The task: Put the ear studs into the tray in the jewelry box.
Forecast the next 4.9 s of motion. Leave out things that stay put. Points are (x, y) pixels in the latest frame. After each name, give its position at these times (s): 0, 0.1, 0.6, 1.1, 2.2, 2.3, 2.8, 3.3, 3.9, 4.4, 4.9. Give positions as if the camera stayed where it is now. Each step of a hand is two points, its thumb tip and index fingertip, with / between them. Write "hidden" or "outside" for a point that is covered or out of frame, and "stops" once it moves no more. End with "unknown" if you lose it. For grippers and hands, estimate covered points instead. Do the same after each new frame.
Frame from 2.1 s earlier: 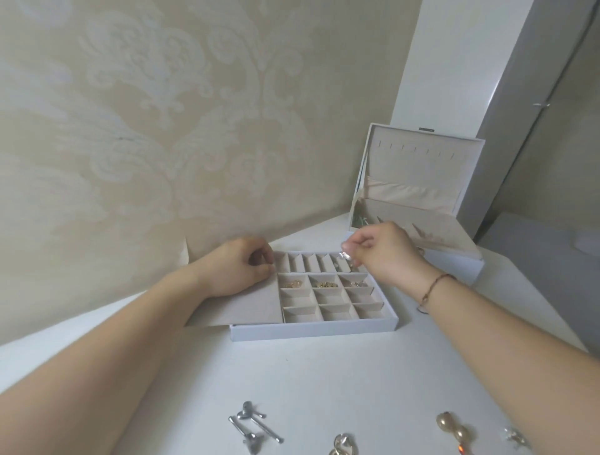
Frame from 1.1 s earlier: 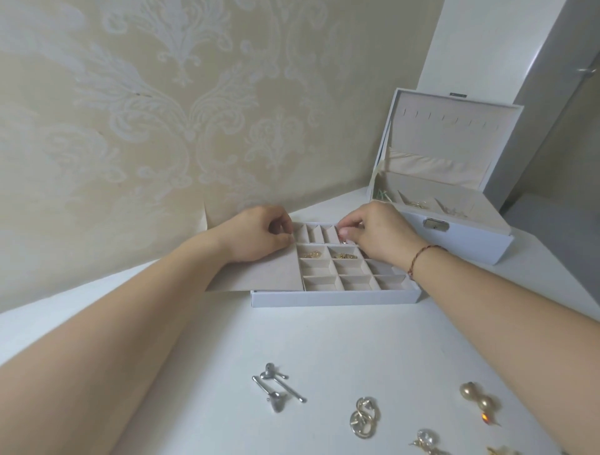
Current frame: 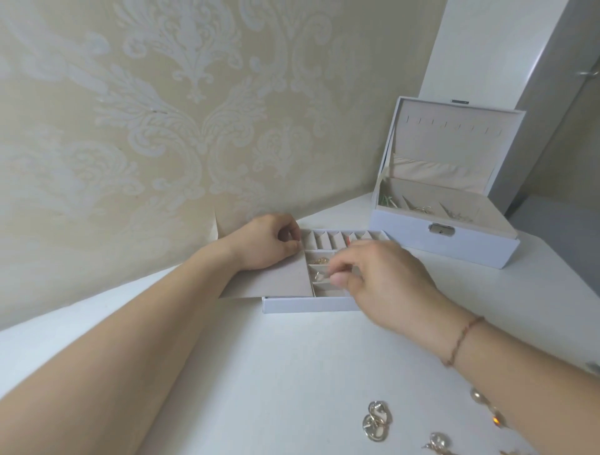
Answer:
gold hoop earrings: (377, 420) (377, 420) (377, 420) (371, 425) (351, 269) (351, 269) (341, 237) (343, 240) (353, 272) (350, 257) (347, 244)
right hand: (332, 269)/(324, 272) (331, 259)/(327, 262) (331, 270)/(318, 267) (390, 450)/(363, 436) (353, 273)/(357, 270) (353, 275)/(356, 271) (338, 234)/(345, 238) (339, 237)/(344, 243) (348, 261)/(356, 273) (329, 247)/(325, 241) (345, 248)/(350, 248)

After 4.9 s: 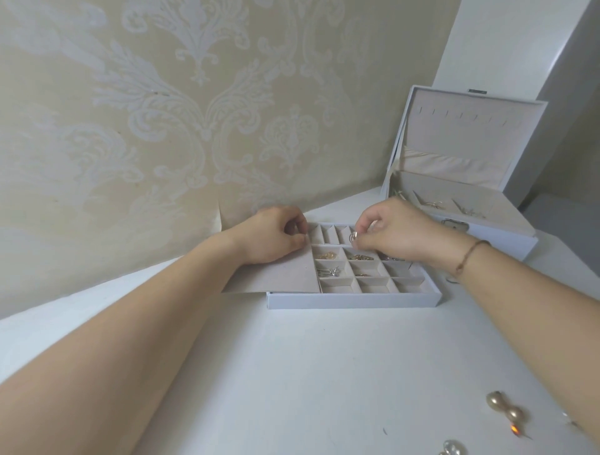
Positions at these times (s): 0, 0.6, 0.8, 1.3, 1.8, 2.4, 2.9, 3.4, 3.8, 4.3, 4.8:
gold hoop earrings: (355, 238) (359, 269) stops
champagne pearl earrings: (506, 410) (506, 410) (502, 404) (436, 291) (340, 232) stops
gold dangling earrings: outside outside outside outside outside outside outside (598, 452) (401, 260) (400, 269) (400, 269)
left hand: (304, 235)/(305, 232) (302, 235)/(305, 234) (304, 235)/(307, 234) (304, 236)/(307, 234) (303, 235)/(306, 232) (304, 232)/(310, 229) (308, 238)/(319, 241) stops
right hand: (354, 243)/(359, 243) (475, 342)/(485, 345) (508, 417)/(495, 379) (434, 290)/(435, 293) (349, 212)/(348, 221) (470, 271)/(471, 282) outside (575, 413)/(594, 430) (400, 239)/(404, 247) (422, 258)/(421, 265) outside/(434, 421)

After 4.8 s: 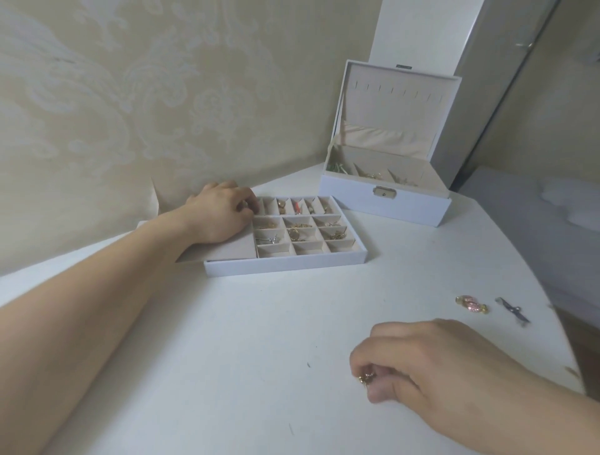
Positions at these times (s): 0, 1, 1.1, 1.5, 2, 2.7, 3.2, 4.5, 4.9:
round crystal earrings: (366, 377) (271, 254) stops
pink and gold earrings: (472, 304) (472, 304) (472, 304) (472, 304) (472, 302) (319, 239) (307, 251) stops
small white ear studs: (462, 339) (462, 339) (462, 339) (462, 339) (462, 339) (462, 339) (462, 339) (447, 339) (318, 211)
right hand: (351, 382)/(344, 348) (295, 214)/(283, 225) (331, 212)/(321, 219) (472, 279)/(477, 286) (464, 305)/(465, 305) (323, 229)/(311, 235) (347, 230)/(338, 231) (448, 346)/(444, 343) (317, 211)/(313, 212)

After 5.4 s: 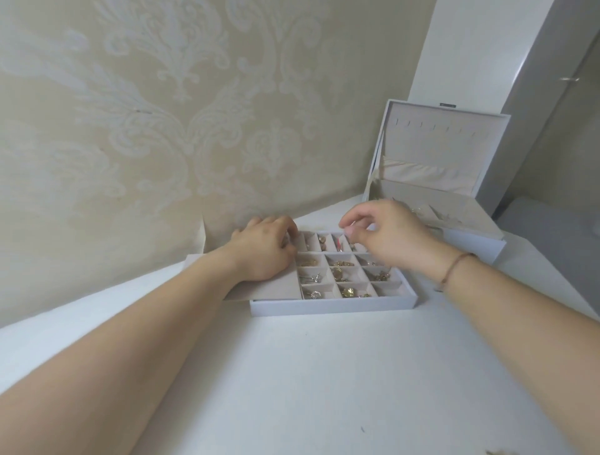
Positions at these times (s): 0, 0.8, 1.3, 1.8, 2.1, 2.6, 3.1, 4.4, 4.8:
gold ear stud: outside (489, 451) (373, 264) (312, 238) (308, 247) stops
gold ear stud: outside outside outside outside outside (356, 292) (309, 232) hidden hidden
dark bow earrings: outside outside outside outside outside outside hidden (578, 372) (409, 283)
left hand: (287, 241)/(295, 234) (293, 243)/(297, 241) (289, 240)/(292, 232) (289, 241)/(297, 227) (288, 242)/(299, 242) (290, 241)/(299, 233) (290, 239)/(291, 213) (291, 241)/(298, 237) (292, 242)/(299, 237)
right hand: (348, 227)/(340, 229) outside (367, 266)/(369, 267) (313, 230)/(309, 225) (359, 337)/(367, 332) (364, 289)/(352, 288) (315, 227)/(305, 231) (596, 390)/(596, 397) (423, 286)/(426, 295)

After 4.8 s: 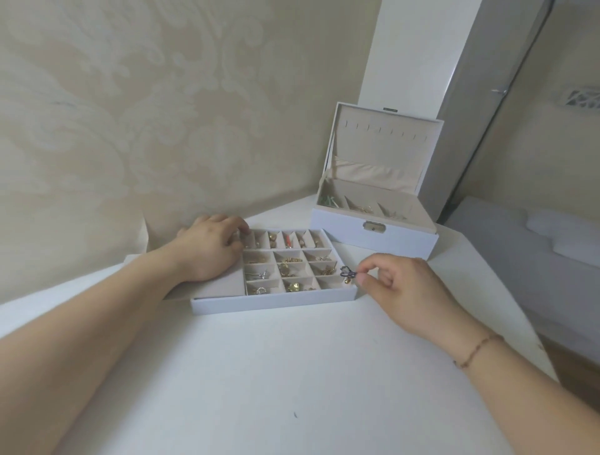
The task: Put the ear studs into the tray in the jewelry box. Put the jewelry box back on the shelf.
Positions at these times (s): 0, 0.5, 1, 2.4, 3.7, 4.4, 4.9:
jewelry tray with cover flap: (274, 271) (274, 271) (272, 269) (263, 294) (318, 320) (332, 392) (332, 392)
dark bow earrings: (348, 275) (330, 281) (331, 283) hidden hidden hidden hidden
left hand: (238, 239)/(248, 234) (235, 240)/(248, 232) (213, 236)/(186, 248) (314, 313)/(318, 267) (327, 215)/(329, 208) unknown
right hand: (360, 276)/(361, 285) (342, 274)/(336, 280) (354, 279)/(363, 296) (335, 309)/(325, 289) (420, 308)/(393, 294) unknown

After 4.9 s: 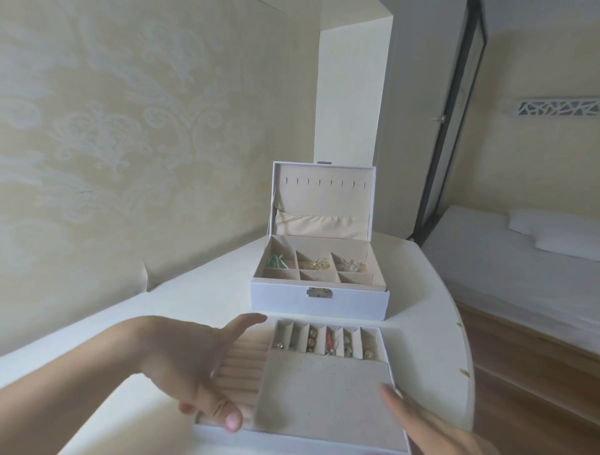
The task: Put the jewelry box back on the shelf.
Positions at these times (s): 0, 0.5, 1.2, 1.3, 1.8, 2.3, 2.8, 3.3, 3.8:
jewelry tray with cover flap: (305, 385) (313, 326) (323, 252) (323, 252) (320, 256) (322, 263) stops

